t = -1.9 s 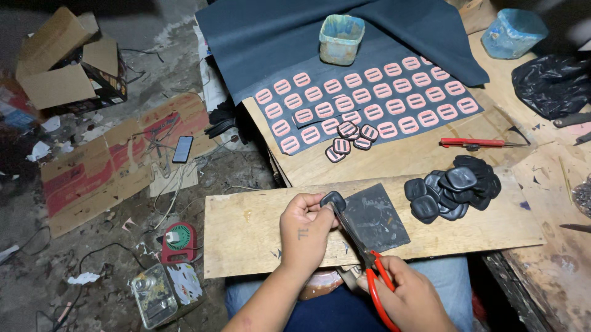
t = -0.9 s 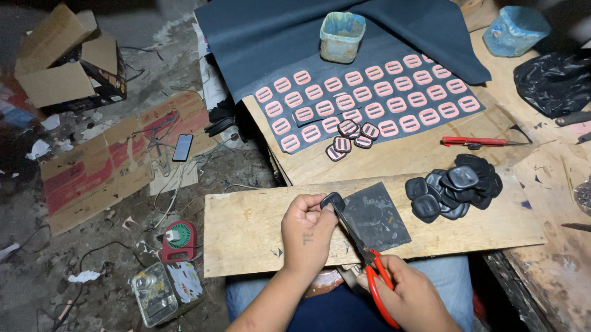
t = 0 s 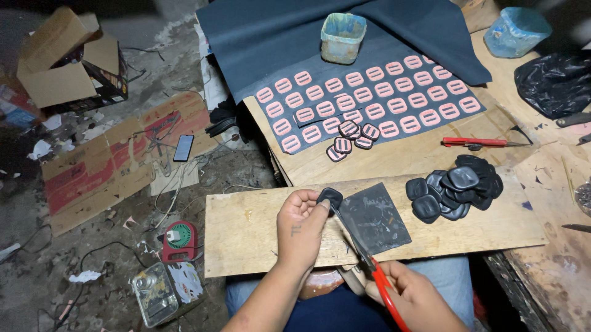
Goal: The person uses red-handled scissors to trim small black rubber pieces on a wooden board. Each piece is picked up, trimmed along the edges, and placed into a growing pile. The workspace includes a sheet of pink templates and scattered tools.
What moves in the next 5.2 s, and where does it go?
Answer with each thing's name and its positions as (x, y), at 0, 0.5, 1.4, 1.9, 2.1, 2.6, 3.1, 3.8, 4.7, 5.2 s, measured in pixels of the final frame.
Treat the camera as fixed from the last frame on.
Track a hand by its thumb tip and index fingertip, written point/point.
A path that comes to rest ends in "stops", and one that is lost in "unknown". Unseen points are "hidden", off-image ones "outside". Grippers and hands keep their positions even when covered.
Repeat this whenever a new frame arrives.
black rubber piece with pink template: (330, 198) (335, 203) (333, 210) (336, 203) (336, 204) (336, 209) (331, 199) (334, 204) (336, 206) (329, 203)
left hand: (328, 202)/(322, 195) (321, 197)/(328, 201) (323, 201)/(329, 210) (327, 201)/(331, 201) (323, 200)/(331, 205) (324, 200)/(335, 210) (325, 203)/(326, 200) (324, 197)/(330, 200) (328, 203)/(335, 204) (327, 206)/(324, 193)
right hand: (370, 288)/(370, 277) (379, 276)/(366, 282) (380, 283)/(377, 289) (381, 278)/(369, 282) (384, 278)/(368, 284) (376, 280)/(372, 282) (377, 280)/(377, 285) (379, 277)/(368, 282) (375, 277)/(378, 287) (373, 284)/(372, 284)

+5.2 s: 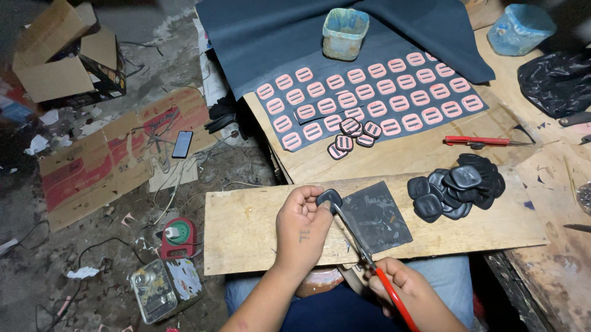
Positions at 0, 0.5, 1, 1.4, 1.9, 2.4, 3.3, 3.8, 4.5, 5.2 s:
red-handled scissors: (371, 262) (371, 261) (373, 260) (373, 263) (400, 260) (397, 256) (373, 250) (367, 256) (369, 262) (366, 261)
black rubber piece with pink template: (330, 200) (333, 204) (331, 204) (334, 206) (414, 191) stops
black rubber piece with pink template: (372, 129) (372, 129) (372, 129) (372, 129) (372, 129) (363, 150) (346, 191) (336, 195) (332, 206) (334, 200)
left hand: (327, 204)/(324, 190) (330, 205)/(327, 196) (330, 204)/(326, 198) (329, 207)/(326, 199) (397, 194)/(397, 187) (372, 141)/(369, 137) (338, 192)/(338, 179) (325, 193)/(328, 185) (323, 206)/(328, 197) (326, 201)/(325, 195)
right hand: (372, 282)/(371, 282) (369, 284)/(372, 272) (372, 281)/(374, 273) (370, 284)/(379, 281) (391, 288)/(390, 268) (387, 277)/(391, 263) (373, 269)/(364, 266) (372, 274)/(362, 274) (375, 278)/(365, 281) (369, 274)/(362, 277)

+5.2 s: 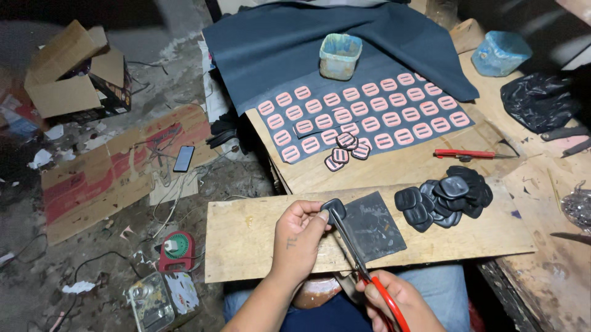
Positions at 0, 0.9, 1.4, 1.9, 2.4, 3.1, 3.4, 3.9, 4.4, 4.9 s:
black rubber piece with pink template: (333, 210) (326, 211) (327, 218) (327, 218) (319, 210) (321, 218) (320, 221) (320, 215) (321, 215) (324, 217)
left hand: (325, 212)/(325, 207) (320, 213)/(321, 208) (318, 215)/(325, 208) (318, 216)/(323, 207) (316, 215)/(318, 203) (317, 221)/(319, 215) (316, 221)/(319, 216) (317, 220)/(314, 215) (319, 224)/(316, 219) (319, 221)/(318, 220)
right hand: (368, 286)/(362, 289) (366, 293)/(364, 295) (372, 289)/(363, 295) (370, 291)/(372, 300) (362, 295)/(361, 291) (359, 296)/(362, 280) (365, 296)/(363, 283) (357, 298)/(364, 279) (354, 295)/(370, 271) (364, 296)/(364, 286)

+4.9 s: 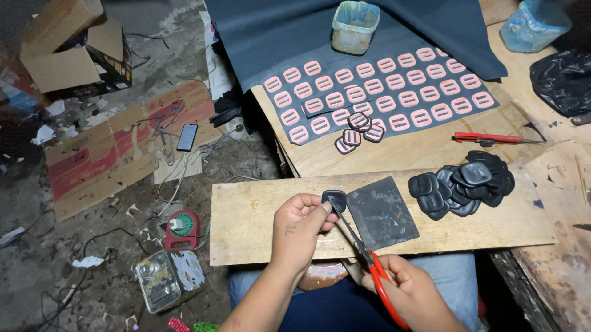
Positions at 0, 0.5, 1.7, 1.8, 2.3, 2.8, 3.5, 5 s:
red-handled scissors: (368, 258) (371, 259) (373, 260) (373, 260) (373, 260) (373, 261) (375, 261) (395, 256)
black rubber piece with pink template: (333, 201) (335, 201) (336, 198) (338, 199) (337, 201) (337, 202) (333, 198) (381, 194)
left hand: (327, 205)/(326, 204) (326, 206)/(327, 198) (326, 199)/(328, 202) (328, 200)/(330, 203) (325, 198)/(332, 197) (326, 199)/(328, 193) (321, 191)/(329, 197) (374, 191)/(376, 185)
right hand: (370, 281)/(371, 270) (375, 282)/(375, 276) (376, 274)/(368, 277) (376, 273)/(369, 274) (375, 273)/(370, 273) (382, 275)/(379, 284) (377, 276)/(366, 276) (388, 286)/(389, 268)

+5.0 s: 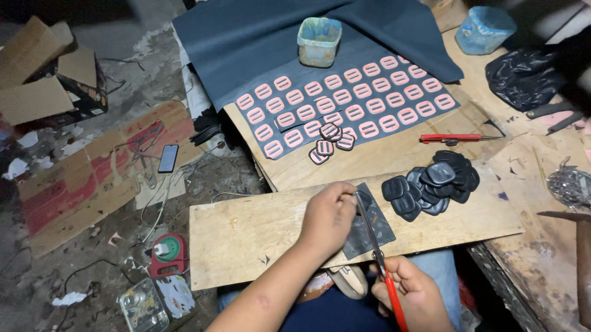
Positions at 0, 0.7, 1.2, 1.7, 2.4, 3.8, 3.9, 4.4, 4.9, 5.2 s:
red-handled scissors: (380, 259) (381, 253) (363, 254) (365, 259) stops
black rubber piece with pink template: (356, 200) (389, 200) stops
black rubber piece with pink template: (324, 148) (328, 173) (331, 192) (328, 197) (328, 198) (323, 203) (322, 201) (319, 198) (318, 205) (319, 205)
black rubber piece with pink template: (318, 156) (324, 174) stops
left hand: (351, 197)/(353, 192) (325, 151)/(322, 147) (323, 192)/(325, 191) (319, 195)/(324, 198) (319, 199)/(322, 202) (313, 199)/(321, 198) (313, 197)/(319, 198) (318, 205)/(320, 193) (319, 207)/(321, 205) (319, 208)/(321, 206)
right hand: (375, 290)/(375, 271) (375, 272)/(373, 262) (366, 267)/(355, 267) (366, 269)/(357, 273) (365, 270)/(357, 276) (364, 274)/(367, 281) (365, 274)/(366, 280) (361, 278)/(361, 275) (355, 283)/(358, 271) (355, 282)/(359, 271)

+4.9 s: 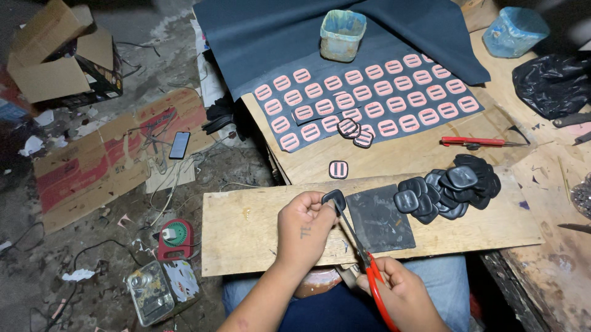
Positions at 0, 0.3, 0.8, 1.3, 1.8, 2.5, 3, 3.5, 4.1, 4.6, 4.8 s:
left hand: (332, 203)/(334, 201) (333, 204)/(335, 202) (332, 207)/(335, 203) (331, 200)/(332, 192) (324, 192)/(331, 195) (326, 192)/(332, 202) (323, 195)/(323, 195) (324, 195)/(333, 200) (325, 197)/(333, 205) (327, 196)/(335, 204) (325, 201)/(327, 206)
right hand: (363, 283)/(366, 271) (363, 281)/(367, 271) (369, 281)/(373, 277) (373, 276)/(364, 278) (374, 273)/(364, 276) (372, 277)/(368, 278) (373, 278)/(368, 281) (377, 274)/(365, 279) (375, 273)/(364, 280) (372, 275)/(369, 278) (368, 278)/(367, 279)

